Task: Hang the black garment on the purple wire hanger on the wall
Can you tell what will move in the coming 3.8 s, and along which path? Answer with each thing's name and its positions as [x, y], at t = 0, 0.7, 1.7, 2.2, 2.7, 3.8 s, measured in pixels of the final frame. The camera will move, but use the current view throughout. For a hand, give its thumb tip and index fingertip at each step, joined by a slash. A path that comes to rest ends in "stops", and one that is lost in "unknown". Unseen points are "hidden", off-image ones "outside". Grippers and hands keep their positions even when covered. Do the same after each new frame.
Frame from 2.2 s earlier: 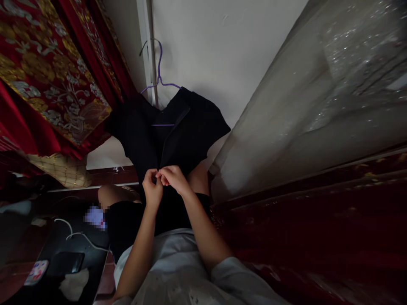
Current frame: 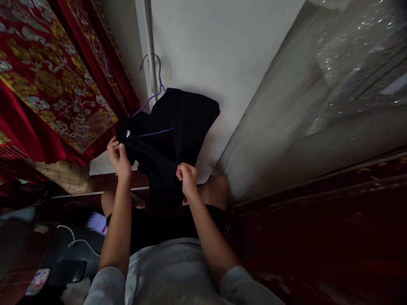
black garment: [165, 144] [179, 141] [163, 165] [182, 163] [178, 164] [158, 163]
purple wire hanger: [159, 97] [159, 97] [159, 97] [159, 97] [159, 97] [170, 97]
left hand: [121, 142]/[121, 144] [140, 150]/[141, 155] [151, 180]/[153, 180] [174, 171]/[171, 177] [147, 179]/[148, 170] [129, 125]/[131, 129]
right hand: [179, 165]/[180, 174] [172, 166]/[173, 175] [164, 123]/[163, 126] [176, 127]/[180, 132] [186, 125]/[192, 129] [177, 129]/[183, 135]

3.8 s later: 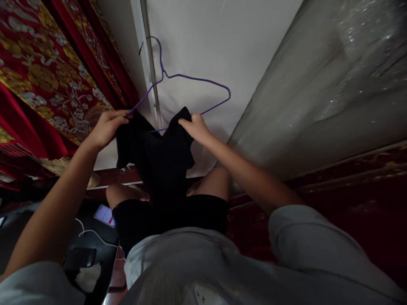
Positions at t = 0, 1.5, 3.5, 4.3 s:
black garment: [159, 157] [170, 142] [165, 145] [163, 142]
purple wire hanger: [167, 86] [153, 85] hidden [143, 93]
left hand: [127, 119]/[130, 123] [134, 116]/[136, 117] [164, 165]/[162, 164] [164, 171]/[164, 171]
right hand: [177, 121]/[184, 128] [189, 112]/[196, 121] unknown

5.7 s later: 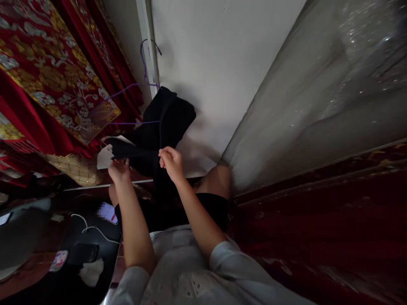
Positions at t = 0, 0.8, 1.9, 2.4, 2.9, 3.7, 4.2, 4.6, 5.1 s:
black garment: [158, 140] [170, 168] [164, 151] [177, 131] [171, 141] [155, 176] [154, 128] [161, 130] [163, 143]
purple wire hanger: [145, 89] [145, 89] [151, 86] [148, 79] [150, 84] [134, 123] [181, 67] [167, 65] [158, 83]
left hand: [113, 154]/[121, 157] [155, 170]/[157, 179] [117, 119]/[124, 115] [110, 100]/[118, 105] [121, 106]/[126, 100] [150, 122]/[146, 105] [101, 122]/[121, 128] [130, 150]/[129, 150] [141, 167]/[138, 166]
right hand: [160, 148]/[161, 156] [163, 134]/[158, 131] [196, 108]/[209, 82] unknown

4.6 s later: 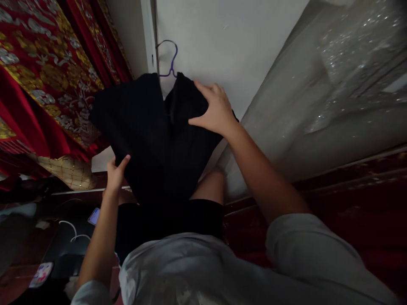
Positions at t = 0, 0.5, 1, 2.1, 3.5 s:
black garment: [162, 136] [163, 149] [154, 144] [166, 137] [169, 148]
purple wire hanger: [172, 75] [162, 90] stops
left hand: [130, 155]/[128, 154] [140, 172]/[137, 171] [148, 186]/[143, 179] [166, 168]/[167, 168] [131, 161]/[134, 168]
right hand: [187, 116]/[192, 82] [180, 130]/[185, 106] [168, 163]/[167, 164] [163, 154]/[164, 160] [175, 155]/[176, 163]

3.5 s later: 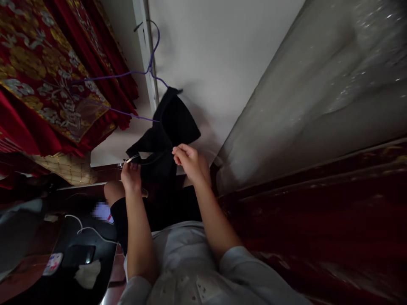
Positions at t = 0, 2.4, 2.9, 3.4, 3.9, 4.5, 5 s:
black garment: [167, 140] [168, 146] [176, 128] [170, 134] [175, 113] [136, 172] [146, 121]
purple wire hanger: [146, 81] [158, 75] [147, 67] [158, 75] [156, 25] [103, 131] [135, 98]
left hand: [128, 156]/[132, 162] [127, 100]/[133, 100] [125, 86]/[127, 91] [127, 105]/[125, 101] [104, 73]/[113, 74] [102, 132]/[104, 133] [118, 124]/[115, 98]

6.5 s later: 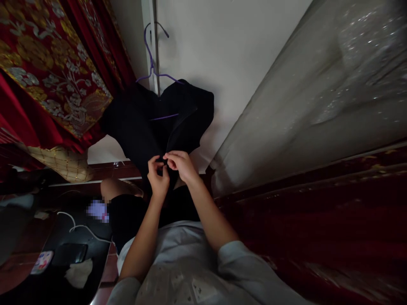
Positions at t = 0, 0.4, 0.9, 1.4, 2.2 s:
black garment: [160, 131] [163, 129] [164, 136] [162, 143] [164, 162]
left hand: [165, 166]/[159, 157] [167, 143]/[167, 135] [161, 99]/[160, 101] unknown
right hand: [165, 153]/[165, 158] [162, 97]/[165, 106] [164, 114]/[167, 122] [164, 154]/[163, 158] [167, 123]/[161, 120]

